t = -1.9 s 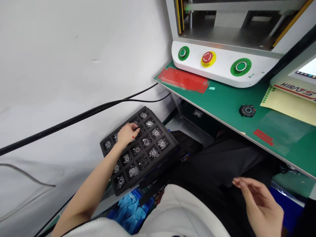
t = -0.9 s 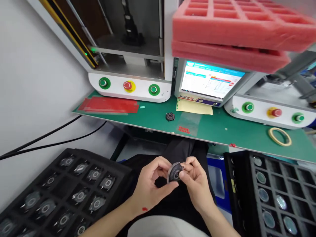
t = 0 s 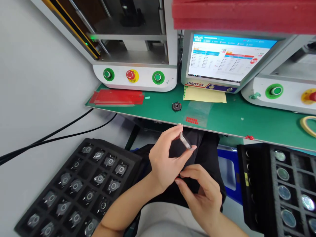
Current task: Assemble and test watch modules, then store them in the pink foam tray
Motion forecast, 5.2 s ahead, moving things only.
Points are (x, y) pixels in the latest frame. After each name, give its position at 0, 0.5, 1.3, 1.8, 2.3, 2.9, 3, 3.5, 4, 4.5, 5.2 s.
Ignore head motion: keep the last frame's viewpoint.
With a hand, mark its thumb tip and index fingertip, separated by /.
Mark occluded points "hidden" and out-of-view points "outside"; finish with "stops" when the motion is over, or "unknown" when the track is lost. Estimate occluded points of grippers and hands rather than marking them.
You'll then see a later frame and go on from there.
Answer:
silver-rimmed watch module: (185, 141) (189, 143) (202, 164) (205, 167) (203, 164) (202, 161) (201, 160) (199, 162) (208, 167) (214, 170) (224, 190)
left hand: (192, 145)/(184, 129) (194, 148)/(189, 132) (204, 177)/(208, 153) (203, 175)/(210, 156) unknown
right hand: (179, 180)/(180, 178) (179, 179)/(180, 182) (203, 176)/(207, 178) (202, 178)/(206, 177) (229, 157)/(225, 161) (225, 163)/(222, 170) (223, 165)/(221, 171) (202, 165)/(204, 155) (206, 167)/(200, 157) (210, 170)/(206, 164) (219, 192)/(210, 182)

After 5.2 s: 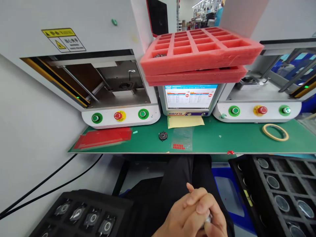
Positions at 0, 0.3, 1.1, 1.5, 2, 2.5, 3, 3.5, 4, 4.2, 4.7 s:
silver-rimmed watch module: (208, 218) (194, 209) (197, 211) (190, 190) (199, 167) (201, 172) (205, 175) (208, 140) (202, 131) stops
black watch module: (163, 136) (163, 136) (163, 136) (163, 136) (163, 136) (164, 135) (171, 133) (180, 131) (184, 133) stops
black watch module: (249, 80) (249, 80) (249, 80) (249, 80) (249, 80) (249, 80) (249, 80) (249, 80) (249, 80) (249, 80) (252, 91)
left hand: (202, 223)/(213, 215) (188, 189)/(202, 213) (193, 190)/(205, 213) (186, 175)/(200, 194) (161, 140)/(167, 132) (162, 139)/(166, 135) unknown
right hand: (204, 222)/(196, 213) (189, 224)/(199, 190) outside/(216, 184) (189, 209)/(208, 173) (198, 175)/(212, 155) (201, 178)/(212, 161) (204, 180)/(216, 164) (207, 145)/(205, 133) (206, 124)/(206, 122) (247, 87)/(248, 85) unknown

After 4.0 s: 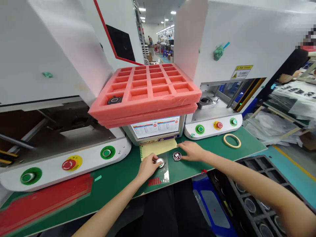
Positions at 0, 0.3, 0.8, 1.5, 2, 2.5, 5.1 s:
black watch module: hidden hidden hidden (68, 121) (130, 175) stops
black watch module: (205, 99) (205, 99) (209, 111) (217, 132) (201, 151) stops
left hand: (162, 161)/(158, 161) (150, 158)/(148, 160) unknown
right hand: (179, 149)/(180, 146) (205, 109)/(206, 107) unknown

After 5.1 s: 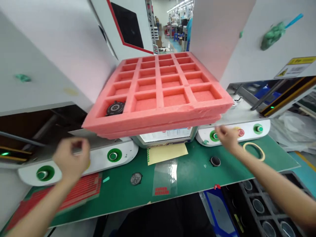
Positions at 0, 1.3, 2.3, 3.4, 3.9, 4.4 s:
black watch module: (136, 178) (164, 227) outside outside outside (153, 218)
right hand: (208, 124)/(210, 127) (178, 232)/(175, 229) outside outside outside outside

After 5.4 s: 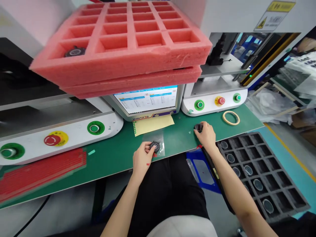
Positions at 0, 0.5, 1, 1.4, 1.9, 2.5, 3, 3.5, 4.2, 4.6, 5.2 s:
black watch module: (155, 147) (153, 146) (153, 146) (153, 146) (153, 146) (153, 146) (153, 146) (153, 146) (153, 146) (153, 147) (154, 72)
black watch module: (198, 128) (173, 162) (165, 185) (169, 193) (164, 190) (164, 189) (163, 185) (143, 165) (139, 159) (131, 158) (109, 155)
left hand: (155, 146)/(153, 144) (170, 161)/(180, 160) (167, 188)/(169, 179) (163, 194)/(172, 187) (162, 192)/(168, 186) (160, 193)/(167, 186) (160, 189)/(163, 180) (147, 166)/(145, 161) (141, 159)/(138, 155) (133, 154)/(134, 153) (108, 152)/(115, 145)
right hand: (195, 129)/(200, 124) (180, 176)/(178, 149) (179, 184)/(177, 182) (180, 193)/(180, 193) (180, 189)/(175, 191) (181, 189)/(179, 182) (181, 184)/(174, 187) (174, 189)/(167, 196) (135, 222)/(150, 194) (153, 149)/(155, 142) (153, 87)/(152, 61)

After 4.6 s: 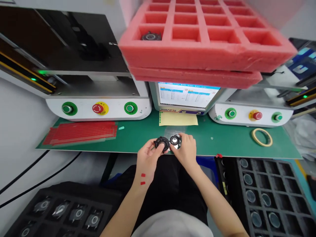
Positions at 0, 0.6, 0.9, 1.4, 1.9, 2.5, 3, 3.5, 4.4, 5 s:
black watch module: (175, 140) (230, 68) (226, 38) (223, 45) (223, 45) (223, 45) (223, 45) (223, 45) hidden hidden
black watch module: (162, 144) (156, 135) (195, 25) (192, 41) (190, 41) (190, 41) (190, 41) (190, 41) hidden hidden
yellow sheet of green stickers: (178, 119) (178, 119) (178, 119) (178, 119) (180, 119) (183, 133) (201, 207) (201, 203) (217, 188) (222, 183)
left hand: (165, 141)/(163, 140) (159, 133)/(158, 128) (199, 26)/(199, 9) (190, 32)/(189, 32) (141, 99)/(149, 100) (146, 144)/(163, 154) (197, 212)/(194, 211) (215, 235)/outside (235, 222)/(227, 224) (230, 221)/(226, 224)
right hand: (175, 142)/(179, 136) (222, 83)/(240, 56) (230, 40)/(224, 30) (215, 105)/(211, 107) (163, 127)/(163, 122) (183, 144)/(181, 143) outside/(219, 230) outside (239, 236)/(240, 236) (229, 230)/(232, 235)

